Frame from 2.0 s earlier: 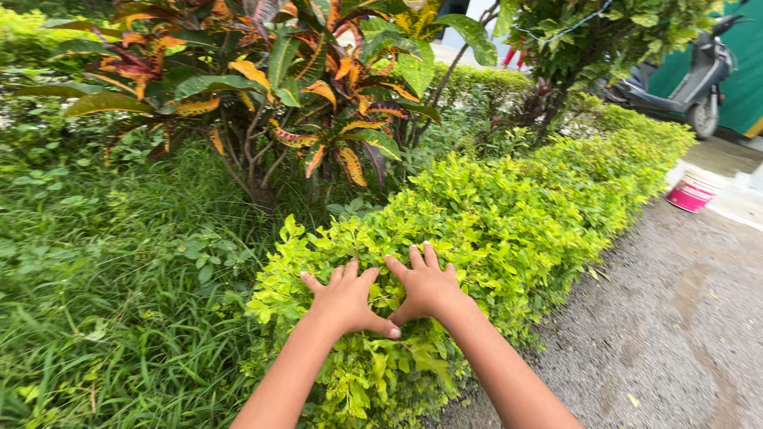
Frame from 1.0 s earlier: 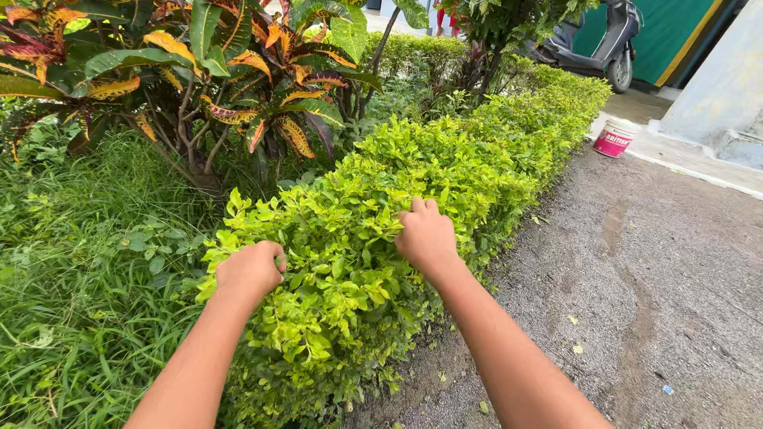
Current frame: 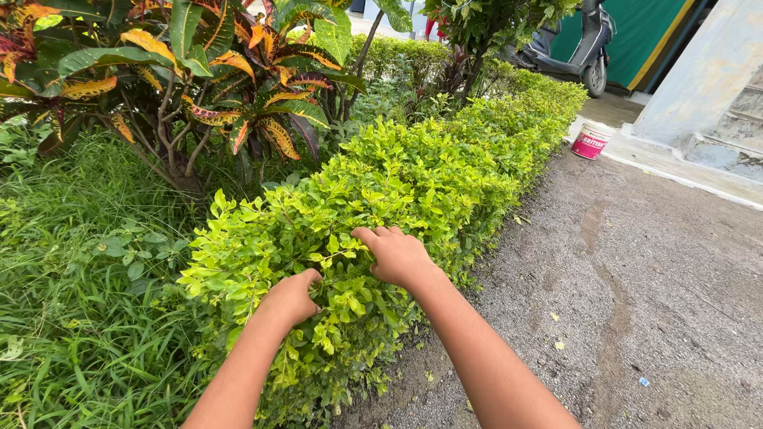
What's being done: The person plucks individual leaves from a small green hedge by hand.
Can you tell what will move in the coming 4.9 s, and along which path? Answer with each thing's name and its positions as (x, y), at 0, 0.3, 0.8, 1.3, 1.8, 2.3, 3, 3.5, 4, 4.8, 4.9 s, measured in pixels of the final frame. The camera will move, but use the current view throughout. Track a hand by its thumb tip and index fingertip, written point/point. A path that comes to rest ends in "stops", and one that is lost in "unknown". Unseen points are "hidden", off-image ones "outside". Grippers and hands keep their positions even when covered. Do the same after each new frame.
left hand: (317, 312)/(318, 279) (318, 303)/(319, 283) (325, 231)/(318, 218) (364, 267)/(351, 239) (355, 245)/(353, 226) (350, 244)/(342, 233) (401, 253)/(381, 220) (398, 239)/(375, 215) (391, 221)/(395, 187) (371, 201)/(360, 193) (363, 197)/(357, 192)
right hand: (376, 272)/(356, 231) (381, 263)/(371, 228) (381, 230)/(356, 189) (368, 250)/(365, 230) (369, 236)/(365, 216) (386, 194)/(378, 182) (407, 231)/(391, 221) (417, 228)/(404, 195) (430, 199)/(418, 193) (434, 190)/(429, 189) (434, 177)/(427, 178)

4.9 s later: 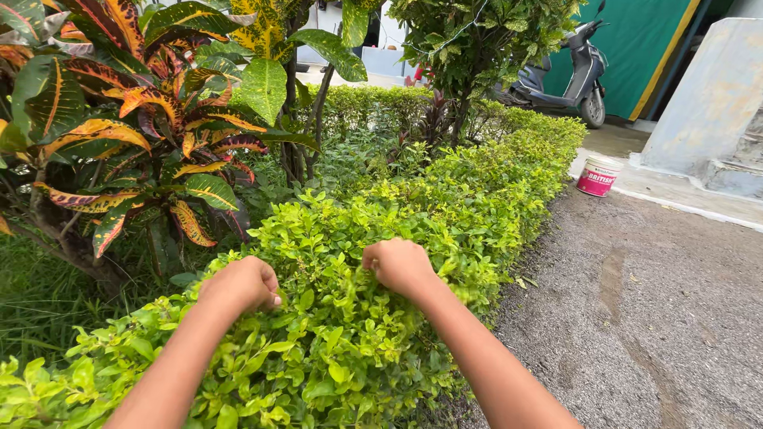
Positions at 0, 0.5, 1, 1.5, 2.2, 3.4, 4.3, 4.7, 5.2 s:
left hand: (275, 305)/(269, 297) (232, 310)/(211, 302) (218, 296)/(228, 284) (352, 318)/(322, 266) (344, 290)/(321, 256) (336, 285)/(337, 259) (353, 292)/(357, 269) (378, 285)/(360, 270) (348, 266)/(340, 261)
right hand: (379, 267)/(370, 268) (289, 312)/(273, 299) (301, 289)/(286, 257) (363, 288)/(353, 248) (356, 273)/(344, 257) (396, 276)/(383, 265) (433, 298)/(421, 292) (410, 294)/(394, 250) (386, 260)/(372, 240)

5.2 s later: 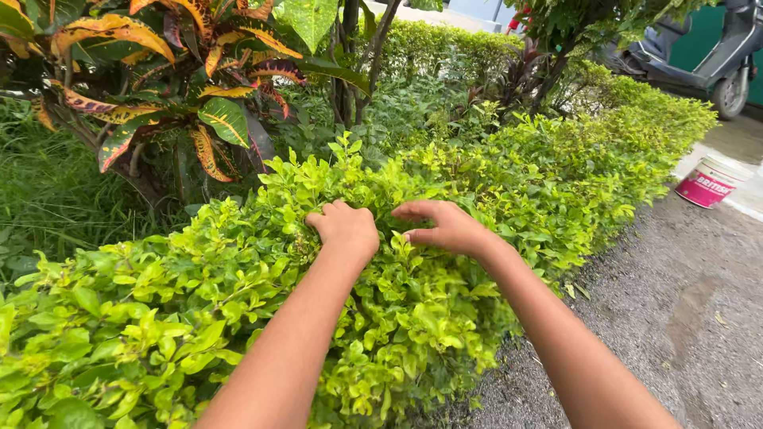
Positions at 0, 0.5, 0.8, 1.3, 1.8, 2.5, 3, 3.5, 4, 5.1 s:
left hand: (363, 235)/(357, 227) (340, 242)/(337, 228) (346, 267)/(338, 226) (349, 269)/(344, 229) (353, 238)/(343, 234) (446, 256)/(431, 244) (432, 239)/(423, 240) (427, 226)/(420, 222) (443, 223)/(437, 227) (524, 235)/(520, 196)
right hand: (407, 239)/(396, 212) (436, 229)/(437, 204) (445, 248)/(444, 217) (459, 170)/(446, 161) (478, 236)/(471, 215) (485, 210)/(479, 203) (488, 207)/(483, 203) (495, 220)/(483, 212) (506, 208)/(492, 196) (508, 196)/(502, 170)

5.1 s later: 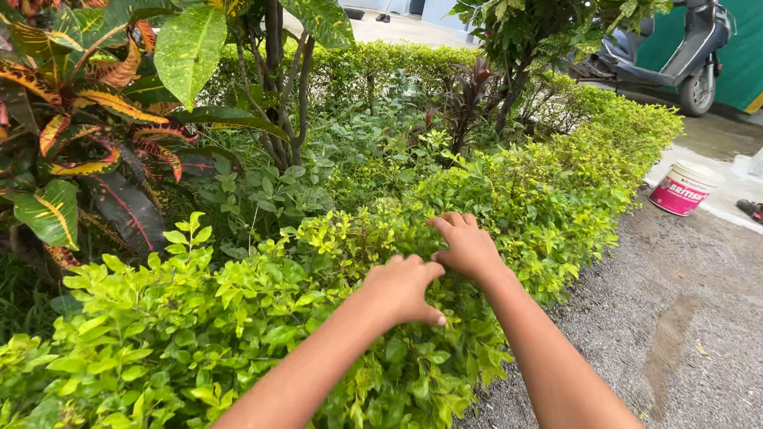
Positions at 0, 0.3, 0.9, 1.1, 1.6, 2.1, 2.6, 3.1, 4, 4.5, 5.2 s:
left hand: (441, 325)/(440, 271) (462, 257)/(450, 250) (435, 267)/(418, 266) (438, 265)/(415, 263) (425, 256)/(403, 227) (483, 257)/(468, 240) (474, 259)/(460, 241) (508, 239)/(489, 208) (553, 269)/(533, 231) (508, 242)/(486, 219) (494, 239)/(475, 225)
right hand: (439, 258)/(430, 227) (445, 267)/(445, 249) (483, 228)/(466, 214) (484, 243)/(469, 216) (474, 243)/(471, 213) (517, 217)/(493, 212) (522, 232)/(533, 225) (542, 195)/(532, 192) (582, 229)/(579, 208) (525, 234)/(519, 212) (538, 224)/(527, 189)

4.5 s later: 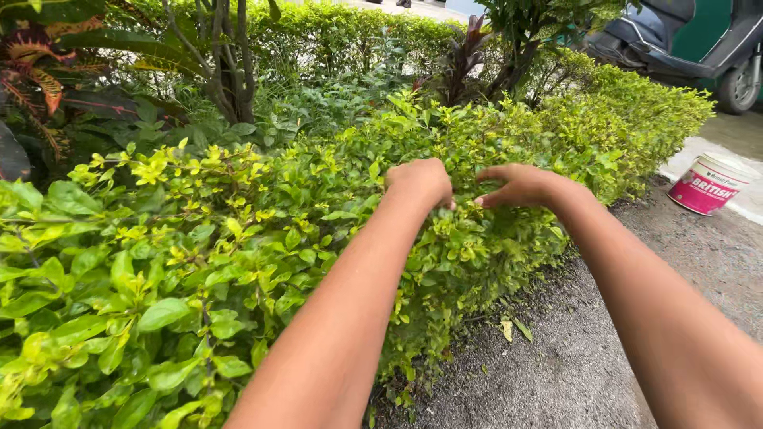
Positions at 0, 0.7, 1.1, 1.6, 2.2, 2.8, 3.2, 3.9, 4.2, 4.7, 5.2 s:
left hand: (450, 211)/(431, 184) (438, 209)/(420, 192) (463, 188)/(448, 179) (491, 168)/(470, 145) (489, 174)/(487, 171) (485, 193)/(484, 183) (479, 197)/(478, 191) (512, 204)/(504, 187) (507, 164)/(497, 154) (503, 159)/(502, 160) (508, 149)/(498, 124)
right hand: (480, 206)/(479, 181) (501, 197)/(493, 155) (506, 183)/(500, 183) (517, 170)/(505, 129) (533, 163)/(512, 160) (527, 200)/(525, 196) (555, 147)/(545, 114) (555, 165)/(552, 164) (544, 147)/(534, 114) (536, 163)/(531, 163) (518, 163)/(505, 146)

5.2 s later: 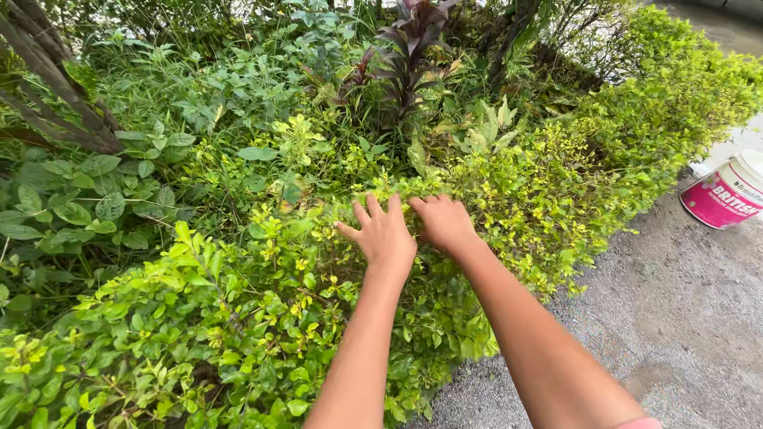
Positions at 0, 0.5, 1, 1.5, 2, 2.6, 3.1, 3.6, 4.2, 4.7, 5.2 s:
left hand: (396, 235)/(392, 194) (384, 191)/(391, 195) (398, 217)/(401, 210) (410, 227)/(399, 226) (475, 221)/(452, 192) (440, 244)/(440, 242) (459, 233)/(450, 235) (499, 254)/(481, 204) (499, 234)/(487, 220) (496, 215)/(499, 215) (567, 206)/(540, 166)
right hand: (425, 234)/(415, 206) (440, 201)/(418, 194) (437, 233)/(432, 219) (472, 196)/(452, 188) (477, 215)/(469, 192) (500, 178)/(506, 175) (522, 189)/(521, 191) (510, 221)/(505, 210) (514, 211)/(516, 186) (529, 198)/(534, 164) (542, 209)/(549, 203)

